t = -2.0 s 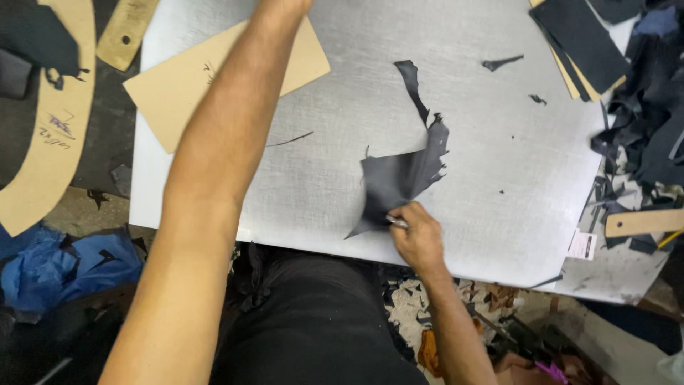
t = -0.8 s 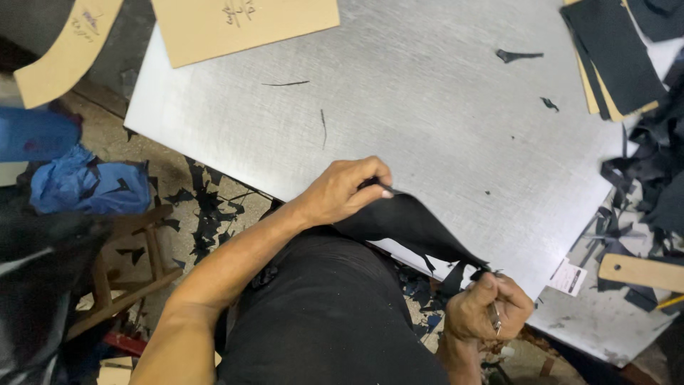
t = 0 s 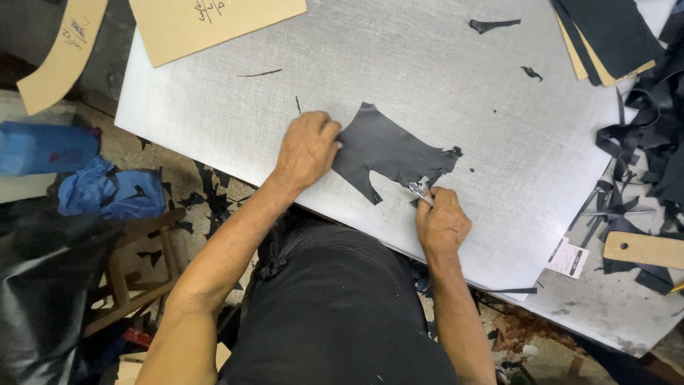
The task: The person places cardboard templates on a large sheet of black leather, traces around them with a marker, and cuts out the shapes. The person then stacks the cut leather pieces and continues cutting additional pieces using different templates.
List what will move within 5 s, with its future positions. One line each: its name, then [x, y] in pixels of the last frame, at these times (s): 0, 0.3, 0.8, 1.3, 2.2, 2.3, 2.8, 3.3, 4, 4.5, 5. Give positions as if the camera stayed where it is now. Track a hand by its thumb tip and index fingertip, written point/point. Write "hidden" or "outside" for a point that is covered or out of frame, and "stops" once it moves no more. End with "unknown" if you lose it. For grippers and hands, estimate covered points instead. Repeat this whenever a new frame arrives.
metal cutting knife: [421, 192] [526, 151] [446, 183] [454, 197] [433, 204] [429, 205] [422, 220] [416, 159] [461, 155] [445, 172] [395, 213]
small irregular black leather piece: [385, 152] [384, 149] [381, 133] stops
narrow cardboard template with hole: hidden hidden hidden outside outside outside [389, 157] [382, 156] [390, 158] stops
left hand: [345, 153]/[341, 129] [395, 194]/[400, 139] [398, 193]/[417, 147] [349, 158]/[364, 115] outside outside [339, 169]/[349, 147] [372, 218]/[375, 172] [384, 219]/[378, 168] [410, 217]/[424, 171] [390, 163]/[399, 161]
right hand: [429, 192]/[436, 192] [522, 163]/[525, 157] [441, 179]/[449, 175] [452, 182]/[458, 183] [433, 201]/[439, 200] [432, 202]/[437, 202] [421, 209]/[427, 210] [427, 172]/[422, 156] [473, 164]/[457, 152] [443, 179]/[449, 166] [388, 215]/[393, 210]

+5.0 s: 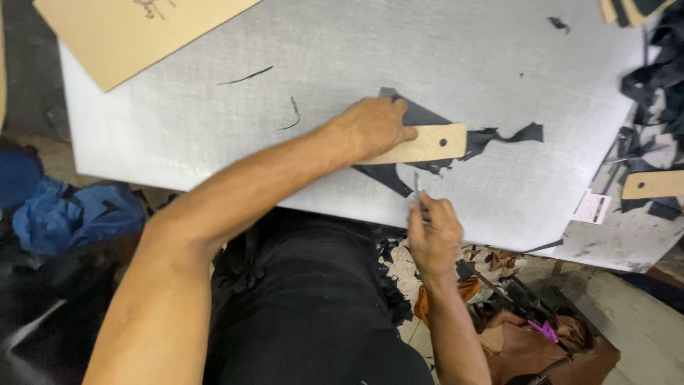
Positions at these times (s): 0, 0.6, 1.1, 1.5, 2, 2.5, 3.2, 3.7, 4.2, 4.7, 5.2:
metal cutting knife: [419, 195] [361, 187] [430, 162] [485, 142] [515, 170] [513, 171] [511, 172] [571, 146] [388, 163] [494, 153] hidden
narrow cardboard template with hole: [419, 144] [419, 144] [419, 144] [419, 144] [450, 157] [564, 180] outside stops
narrow black leather strip: hidden hidden hidden hidden hidden [557, 214] outside stops
triangular black leather offcut: hidden hidden hidden hidden hidden [402, 109] [402, 109] [402, 109] [402, 109] [477, 159] [443, 158]
small jagged leather scrap: hidden hidden hidden hidden hidden [431, 164] [431, 164] [431, 164] [418, 158] hidden hidden
stringy black leather scrap: [513, 135] [513, 135] [513, 135] [501, 133] [595, 91] [595, 91] [595, 91] [595, 91] hidden hidden hidden
small tapered leather scrap: outside outside outside outside outside outside outside [534, 83] [534, 83] [534, 83] hidden
left hand: [405, 143]/[411, 137] [387, 139]/[427, 135] [369, 138]/[417, 132] [378, 150]/[410, 121] [439, 162]/[436, 140] [557, 173]/[553, 170] outside [473, 247]/[497, 222] [263, 75]/[233, 29] [409, 277]/[437, 265] [292, 50]/[266, 17]
right hand: [411, 199]/[415, 192] [365, 192]/[363, 181] [434, 170]/[417, 159] [506, 160]/[496, 144] [522, 169]/[526, 167] [514, 172]/[523, 170] [515, 173]/[521, 170] [561, 139]/[577, 138] [402, 173]/[404, 165] [495, 162]/[492, 155] [445, 215]/[435, 212]

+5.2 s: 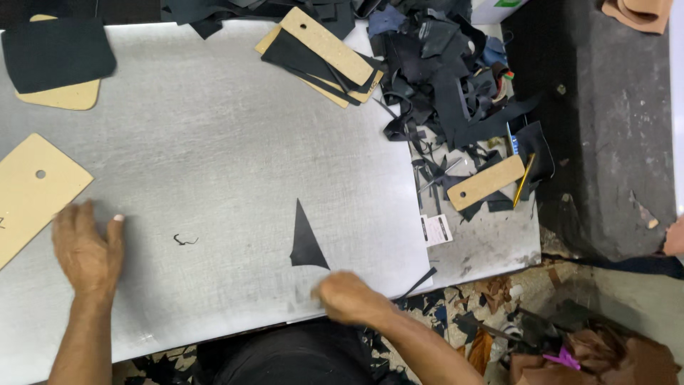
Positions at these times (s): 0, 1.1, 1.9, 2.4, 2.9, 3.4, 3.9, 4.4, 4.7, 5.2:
metal cutting knife: hidden [413, 65] [380, 179] [360, 250] [427, 169] [439, 174] [296, 300] [347, 219] [379, 214] [387, 221]
long ragged black leather sheet: hidden outside outside [360, 120] [357, 118] [314, 58] [210, 238] [213, 236] [234, 236] [263, 234]
left hand: [131, 218]/[102, 205] [302, 183]/[286, 157] [304, 182]/[288, 157] [298, 176]/[288, 156] [313, 142]/[293, 136] outside [102, 229]/[75, 222] [135, 227]/[88, 217] [166, 247]/[111, 240] [288, 244]/[263, 206]
right hand: [329, 290]/[323, 291] [413, 74]/[413, 60] outside [356, 238]/[351, 222] [421, 168]/[425, 146] [436, 143]/[435, 132] [304, 285]/[289, 280] [345, 224]/[356, 225] [371, 216]/[382, 212] [382, 218]/[391, 206]

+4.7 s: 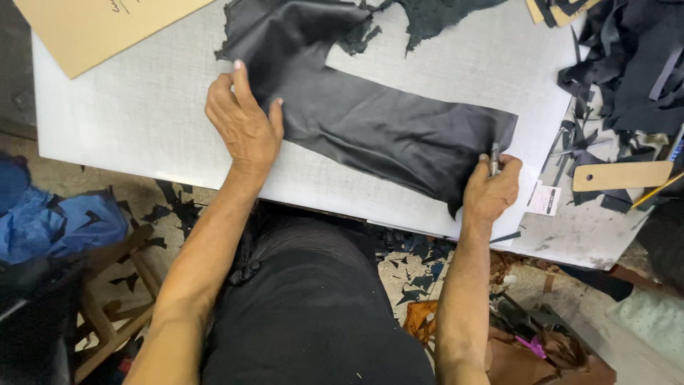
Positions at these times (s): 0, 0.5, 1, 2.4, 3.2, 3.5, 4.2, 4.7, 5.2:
metal cutting knife: [495, 159] [496, 169] [506, 183] [459, 115] [458, 107] [456, 106] [465, 107] [463, 103] [478, 105]
long ragged black leather sheet: [353, 118] [375, 129] [337, 116] stops
rounded rectangular black leather piece: hidden hidden hidden outside [364, 119] [376, 122] outside outside outside
left hand: [281, 99]/[245, 66] [392, 150]/[384, 99] [470, 199]/[494, 159] outside [335, 112]/[341, 99] [340, 107]/[342, 101] outside outside [261, 92]/[228, 75]
right hand: [485, 158]/[500, 159] [492, 164]/[510, 156] [500, 172]/[509, 173] [456, 110]/[461, 112] [455, 105]/[461, 109] [455, 107]/[459, 110] [458, 112]/[461, 117] [459, 101]/[463, 106] [473, 101]/[479, 104]

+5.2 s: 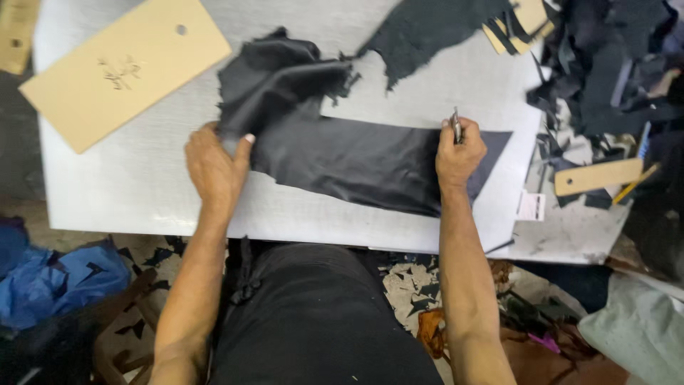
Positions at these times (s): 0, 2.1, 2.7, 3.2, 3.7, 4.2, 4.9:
metal cutting knife: [456, 127] hidden [484, 191] [479, 211] [493, 194] [493, 211] [485, 208]
long ragged black leather sheet: [326, 150] [153, 60] [304, 123] [307, 143] [325, 147] stops
left hand: [252, 139]/[220, 127] outside [140, 198]/[131, 195] [151, 212]/[122, 217] [338, 176]/[323, 131] [407, 200]/[414, 155] [416, 150]/[437, 109]

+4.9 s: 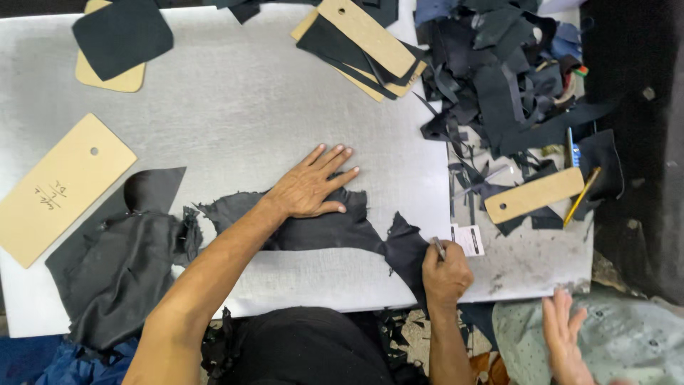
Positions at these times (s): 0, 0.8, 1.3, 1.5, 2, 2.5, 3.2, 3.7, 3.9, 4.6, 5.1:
metal cutting knife: [439, 249] [438, 255] [444, 248] [448, 243] [435, 84] [444, 33] [388, 172] [352, 258] [353, 258] [397, 248] [260, 204]
rectangular labeled cardboard template: [358, 83] [349, 86] [270, 158] [264, 163] [238, 121] stops
rectangular labeled cardboard template: [358, 71] [358, 71] [358, 71] [358, 71] [373, 113] [362, 90] [346, 214] [294, 228] [299, 228] stops
left hand: [344, 207]/[356, 164] [313, 41]/[314, 47] [216, 174]/[219, 168] [212, 180]/[214, 173] [185, 206]/[173, 189] [159, 282]/[156, 268] [253, 265]/[246, 241] [262, 252]/[262, 234] [262, 254]/[258, 232] [278, 266]/[270, 244] [323, 280]/[314, 240]
right hand: [435, 242]/[440, 246] [436, 244]/[442, 251] [439, 240]/[443, 245] [441, 236]/[447, 240] [427, 88]/[433, 81] [411, 45]/[421, 44] [417, 219]/[423, 217] [354, 249]/[353, 238] [356, 250]/[355, 240] [387, 244]/[390, 227] [283, 213]/[265, 199]

